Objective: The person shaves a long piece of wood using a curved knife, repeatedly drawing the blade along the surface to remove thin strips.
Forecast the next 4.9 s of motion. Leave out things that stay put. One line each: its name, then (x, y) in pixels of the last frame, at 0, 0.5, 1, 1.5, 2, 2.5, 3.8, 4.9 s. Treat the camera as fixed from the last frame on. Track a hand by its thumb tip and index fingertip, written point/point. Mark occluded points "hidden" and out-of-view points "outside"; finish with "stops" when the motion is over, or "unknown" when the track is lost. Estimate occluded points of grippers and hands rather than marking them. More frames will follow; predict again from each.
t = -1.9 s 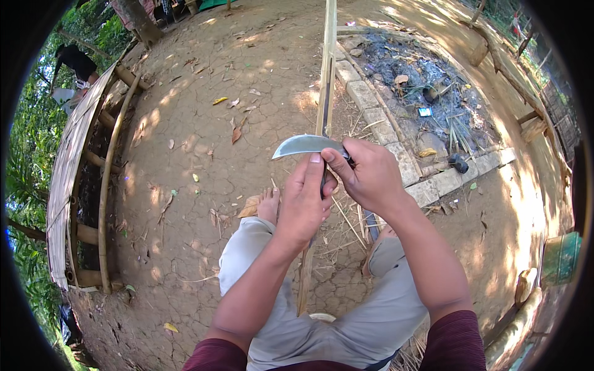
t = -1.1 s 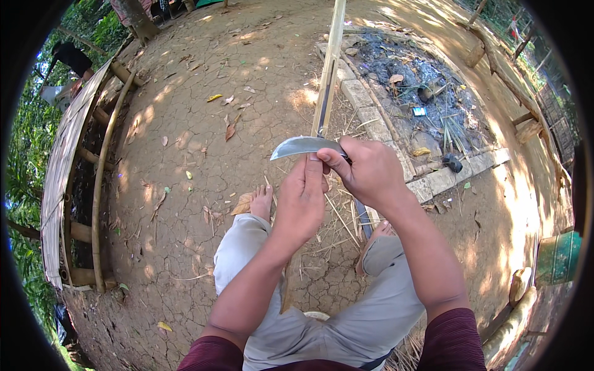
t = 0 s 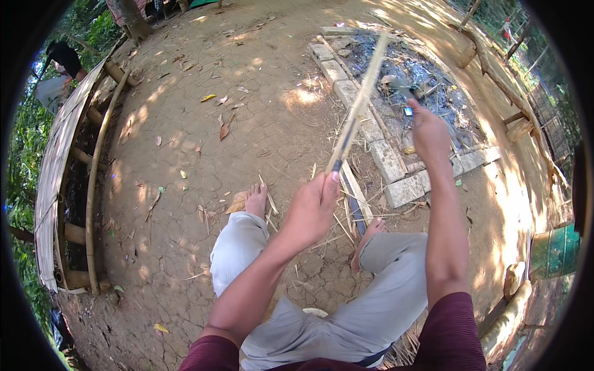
curved knife with black handle: (406, 93) (316, 147) (320, 142) (317, 140) (307, 142) (304, 148) (312, 151) (342, 110)
long wooden strip with dark patch: (336, 165) (309, 139) (313, 143) (311, 145) (310, 145) (310, 145) (312, 150) (317, 159)
left hand: (328, 170)/(328, 190) (310, 148)/(324, 162) (316, 147)/(328, 162) (311, 145)/(327, 164) (309, 148)/(324, 162) (311, 153)/(320, 161) (322, 155)/(318, 172) (326, 162)/(329, 176)
right hand: (401, 104)/(411, 136) (335, 158)/(350, 162) (336, 158)/(341, 159) (334, 157)/(341, 161) (332, 151)/(344, 160) (326, 156)/(343, 163) (330, 153)/(349, 158) (356, 119)/(367, 143)

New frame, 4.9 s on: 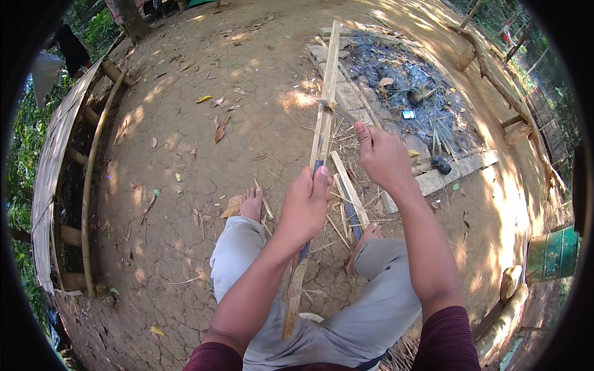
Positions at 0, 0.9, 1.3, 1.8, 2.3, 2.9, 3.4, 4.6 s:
curved knife with black handle: (343, 113) (311, 163) (325, 132) (341, 112) (354, 111) (316, 110) (327, 101) (436, 96)
long wooden strip with dark patch: (316, 165) (310, 158) (320, 149) (336, 165) (344, 165) (297, 155) (318, 173) (320, 189)
left hand: (325, 168)/(328, 183) (313, 157)/(328, 168) (325, 157)/(332, 171) (342, 168)/(344, 186) (354, 182)/(350, 195) (297, 160)/(310, 176) (321, 180)/(326, 199) (322, 196)/(325, 215)
right hand: (358, 123)/(369, 148) (328, 165)/(350, 171) (340, 142)/(360, 152) (360, 119)/(375, 130) (386, 107)/(394, 118) (336, 117)/(356, 141) (349, 103)/(364, 121) (430, 100)/(426, 124)

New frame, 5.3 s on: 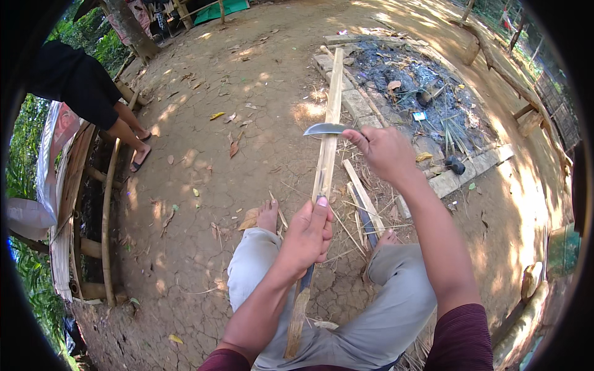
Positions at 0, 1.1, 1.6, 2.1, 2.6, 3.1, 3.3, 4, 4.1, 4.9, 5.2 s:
curved knife with black handle: (330, 129) (296, 173) (289, 184) (282, 185) (294, 188) (304, 169) (294, 170) (305, 178) (316, 140) (299, 192) (309, 194)
long wooden strip with dark patch: (320, 195) (296, 181) (294, 174) (288, 171) (297, 173) (298, 177) (292, 180) (308, 183) (315, 193) (303, 185) (309, 188)
left hand: (319, 196)/(326, 215) (286, 180)/(306, 181) (285, 188)/(303, 191) (284, 190)/(306, 197) (303, 196)/(310, 204) (301, 188)/(311, 192) (295, 188)/(306, 196) (312, 194)/(321, 201) (324, 207)/(331, 215) (305, 192)/(318, 208) (313, 199)/(323, 212)
right hand: (341, 141)/(367, 152) (309, 178)/(339, 186) (298, 191)/(328, 186) (295, 190)/(322, 189) (302, 194)/(332, 184) (314, 178)/(344, 176) (315, 181)/(334, 186) (322, 176)/(341, 175) (350, 149)/(364, 154) (312, 195)/(338, 195) (318, 196)/(342, 194)

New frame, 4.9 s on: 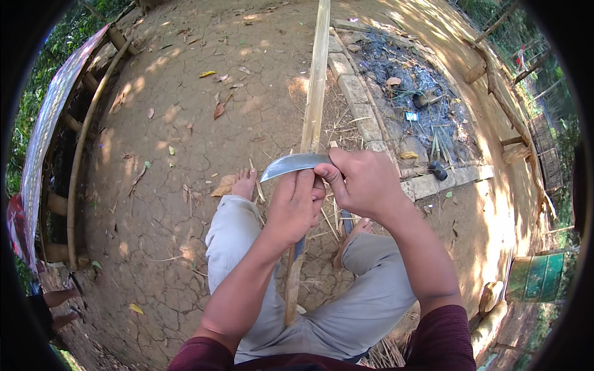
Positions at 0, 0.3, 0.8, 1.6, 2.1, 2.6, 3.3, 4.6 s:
curved knife with black handle: (301, 162) (308, 167) (319, 154) (303, 156) (313, 148) (310, 143) (312, 172) (427, 110)
long wooden strip with dark patch: (307, 156) (312, 160) (310, 167) (309, 167) (311, 165) (289, 165) (309, 173) (296, 174)
left hand: (309, 163)/(319, 183) (314, 172)/(322, 188) (312, 164)/(322, 180) (309, 167)/(318, 183) (313, 160)/(320, 177) (291, 164)/(302, 181) (309, 176)/(321, 192) (307, 182)/(316, 199)
right hand: (317, 168)/(340, 173) (320, 170)/(342, 173) (334, 160)/(354, 173) (321, 162)/(341, 164) (327, 145)/(346, 147) (330, 153)/(345, 167) (327, 175)/(345, 177) (419, 114)/(416, 138)

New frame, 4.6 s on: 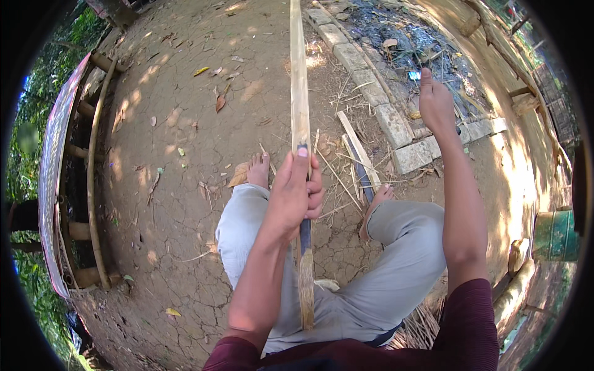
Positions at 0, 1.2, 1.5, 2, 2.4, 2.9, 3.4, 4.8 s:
curved knife with black handle: (424, 63) (285, 151) (289, 139) (293, 106) (291, 103) (289, 194) (303, 196) (287, 272)
long wooden strip with dark patch: (301, 148) (227, 149) (232, 154) (267, 123) (271, 160) (263, 248) (271, 236) (306, 250)
left hand: (313, 154)/(325, 171) (230, 146)/(245, 134) (227, 147)/(239, 147) (189, 188)/(153, 170) (226, 237)/(235, 257) (266, 247)/(268, 256) (168, 309)/(220, 280) (210, 352)/(252, 337)
right hand: (417, 68)/(419, 94) (311, 168)/(316, 162) (312, 159)/(315, 155) (323, 106)/(316, 95) (322, 106)/(311, 87) (308, 201)/(304, 193) (315, 211)/(316, 204) (311, 278)/(320, 279)

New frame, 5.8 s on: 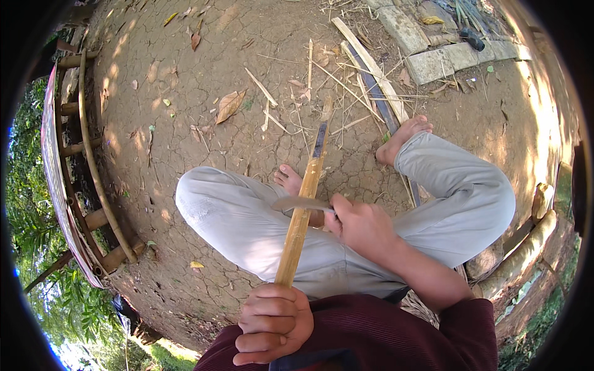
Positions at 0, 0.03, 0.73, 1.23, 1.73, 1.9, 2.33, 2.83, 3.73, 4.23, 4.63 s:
curved knife with black handle: (306, 203) (312, 190) (329, 157) (329, 137) (320, 115) (319, 113) (298, 186) (289, 220) (309, 203) (316, 200) (315, 200)
long wooden strip with dark patch: (307, 192) (306, 192) (305, 189) (306, 189) (295, 190) (293, 189) (290, 187) (278, 223) (305, 223) (305, 233) (300, 238)
left hand: (233, 364)/(277, 339) (236, 366)/(278, 341) (240, 368)/(281, 344) (245, 365)/(283, 341) (215, 351)/(252, 331) (207, 348)/(244, 328) (192, 339)/(230, 322) (238, 346)/(267, 305) (257, 352)/(282, 308) (268, 353)/(289, 310) (263, 339)/(289, 301)
right hand: (332, 208)/(344, 206) (335, 200)/(348, 199) (342, 169)/(351, 172) (341, 152)/(348, 158) (336, 132)/(339, 136) (334, 131)/(338, 136) (315, 202)/(326, 199) (307, 237)/(312, 217) (317, 217)/(328, 218) stops

